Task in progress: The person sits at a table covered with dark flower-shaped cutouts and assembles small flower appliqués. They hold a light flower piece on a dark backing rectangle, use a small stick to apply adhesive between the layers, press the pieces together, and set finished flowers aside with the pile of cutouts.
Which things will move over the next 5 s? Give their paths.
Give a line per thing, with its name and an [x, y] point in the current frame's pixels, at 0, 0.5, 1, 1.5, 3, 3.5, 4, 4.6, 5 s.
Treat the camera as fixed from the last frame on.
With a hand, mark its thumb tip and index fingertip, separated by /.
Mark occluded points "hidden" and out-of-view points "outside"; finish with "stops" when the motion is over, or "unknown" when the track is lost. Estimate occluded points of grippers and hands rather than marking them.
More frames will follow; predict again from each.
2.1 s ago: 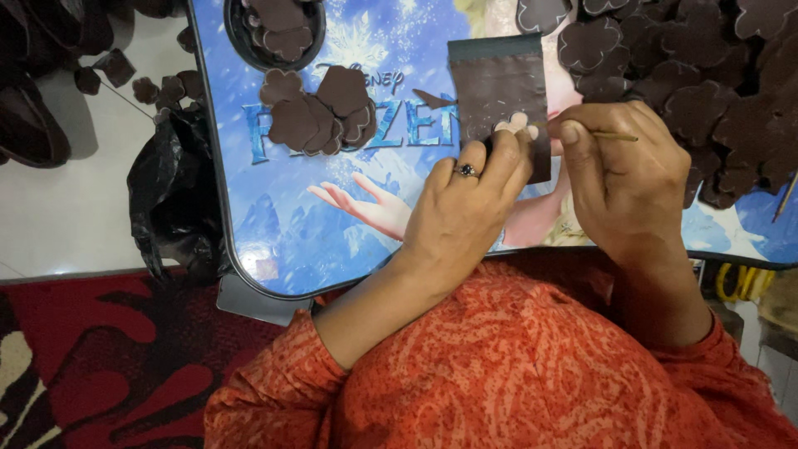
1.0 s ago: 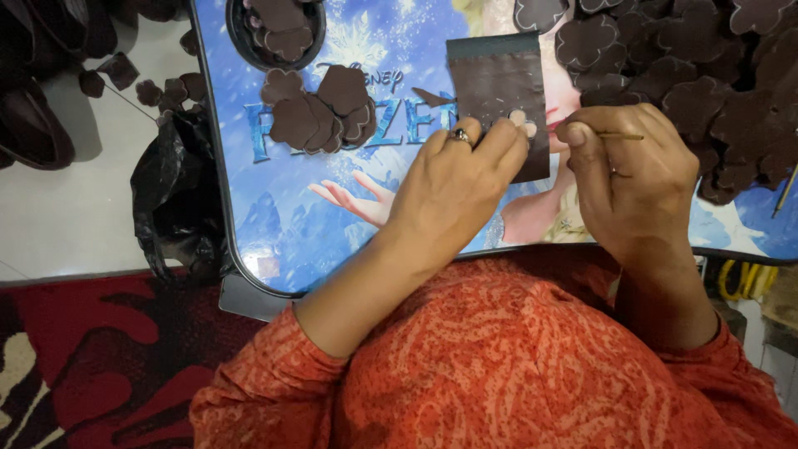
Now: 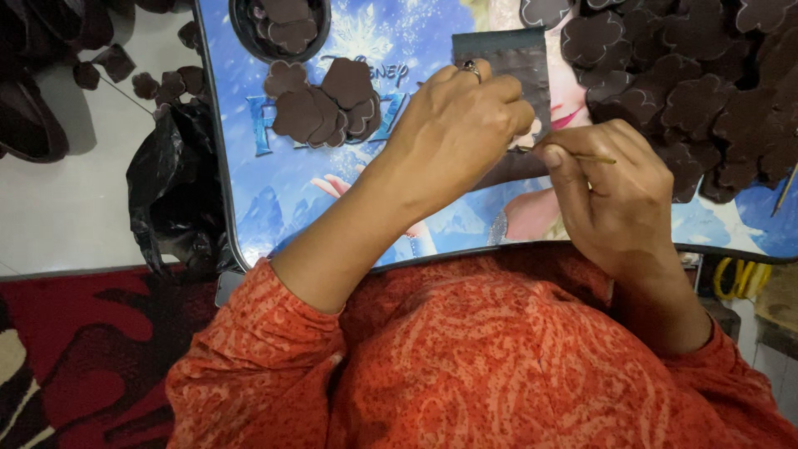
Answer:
light pink flower piece: [526, 132] [525, 131] [522, 129] [522, 129] [523, 132] [480, 99] [497, 73] [491, 86] [507, 109]
thin yellowish stick: [581, 156] [590, 157] [576, 153] [563, 159] [624, 143] [604, 125] [587, 109] [554, 138] outside
dark brown flower cutout: hidden [519, 144] [517, 143] [516, 143] [517, 141] [514, 131] [514, 131] [539, 135] [586, 163]
left hand: [511, 125]/[509, 129] [506, 124]/[517, 125] [501, 131]/[514, 123] [502, 132]/[515, 124] [512, 119]/[521, 111] [512, 111]/[501, 85] [505, 85]/[495, 71] [486, 86]/[499, 58] [504, 116]/[502, 93]
right hand: [551, 146]/[553, 155] [554, 141]/[556, 151] [544, 143]/[546, 153] [531, 147]/[533, 151] [590, 128]/[572, 146] [603, 121]/[580, 123] [581, 126]/[572, 101] [532, 142]/[542, 116] [789, 103]/outside

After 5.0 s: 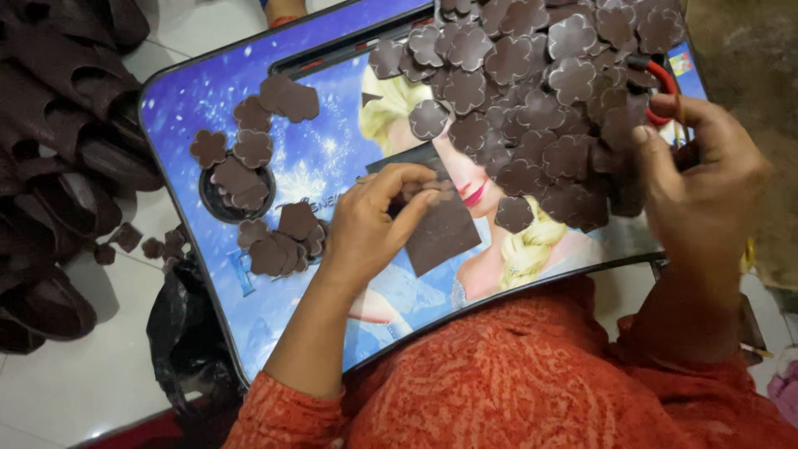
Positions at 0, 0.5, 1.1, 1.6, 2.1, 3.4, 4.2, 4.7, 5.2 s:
light pink flower piece: [436, 191] [455, 197] [461, 195] [491, 175] [454, 207] [449, 211] stops
thin yellowish stick: [680, 115] [482, 193] [490, 192] [487, 191] [483, 190] [484, 207] [482, 215] stops
dark brown flower cutout: [297, 221] [297, 221] [336, 202] [441, 211] [438, 218] stops
left hand: [435, 197]/[428, 180] [406, 195]/[393, 175] [362, 216]/[338, 180] [441, 230]/[433, 189] [433, 214]/[428, 204] [432, 213]/[431, 194] stops
right hand: [645, 128]/[657, 104] [470, 203]/[476, 186] [475, 198]/[481, 182] [510, 171]/[517, 176] [466, 198]/[482, 201] [474, 220]/[475, 202] stops

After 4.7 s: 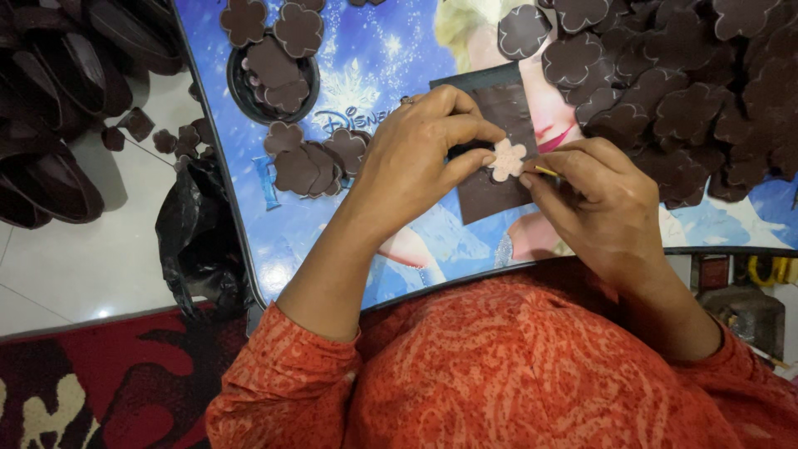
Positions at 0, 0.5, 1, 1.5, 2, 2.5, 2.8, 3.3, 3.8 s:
thin yellowish stick: [544, 170] [541, 167] [553, 161] [549, 163] [547, 163] [605, 177] [649, 148] [545, 170] [565, 181]
left hand: [487, 159]/[496, 135] [491, 160]/[493, 134] [490, 160]/[494, 136] [492, 161]/[494, 138] [491, 159]/[492, 138] [495, 175]/[500, 166] [499, 208]/[513, 160] [505, 216]/[509, 191] [512, 215]/[519, 181]
right hand: [528, 178]/[533, 157] [528, 175]/[533, 155] [535, 180]/[534, 157] [529, 178]/[533, 157] [531, 178]/[533, 157] [563, 157]/[557, 158] [613, 137]/[588, 163] [529, 166]/[521, 166] [536, 172]/[532, 172]

